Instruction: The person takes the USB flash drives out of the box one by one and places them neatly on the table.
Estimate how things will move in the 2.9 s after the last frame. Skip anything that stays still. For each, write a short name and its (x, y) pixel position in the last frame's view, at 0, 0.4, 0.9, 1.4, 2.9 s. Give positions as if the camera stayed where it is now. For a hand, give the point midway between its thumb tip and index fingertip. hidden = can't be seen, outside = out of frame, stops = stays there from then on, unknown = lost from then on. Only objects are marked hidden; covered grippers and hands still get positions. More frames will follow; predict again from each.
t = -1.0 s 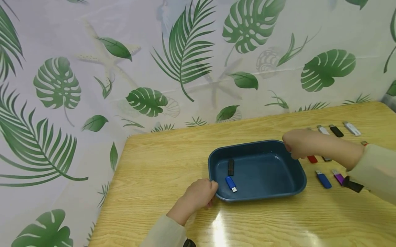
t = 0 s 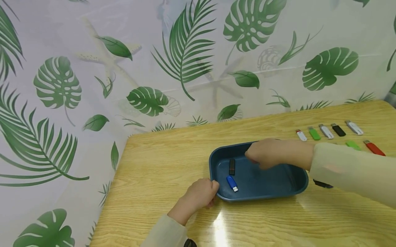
right hand: (259, 161) (247, 159) (239, 162) (237, 164) (242, 167)

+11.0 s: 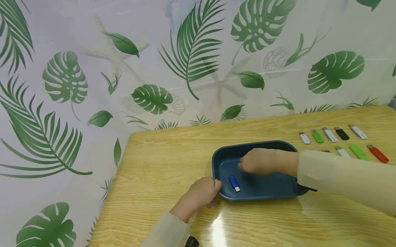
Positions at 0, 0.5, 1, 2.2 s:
right hand: (251, 166) (239, 174) (235, 183) (242, 173)

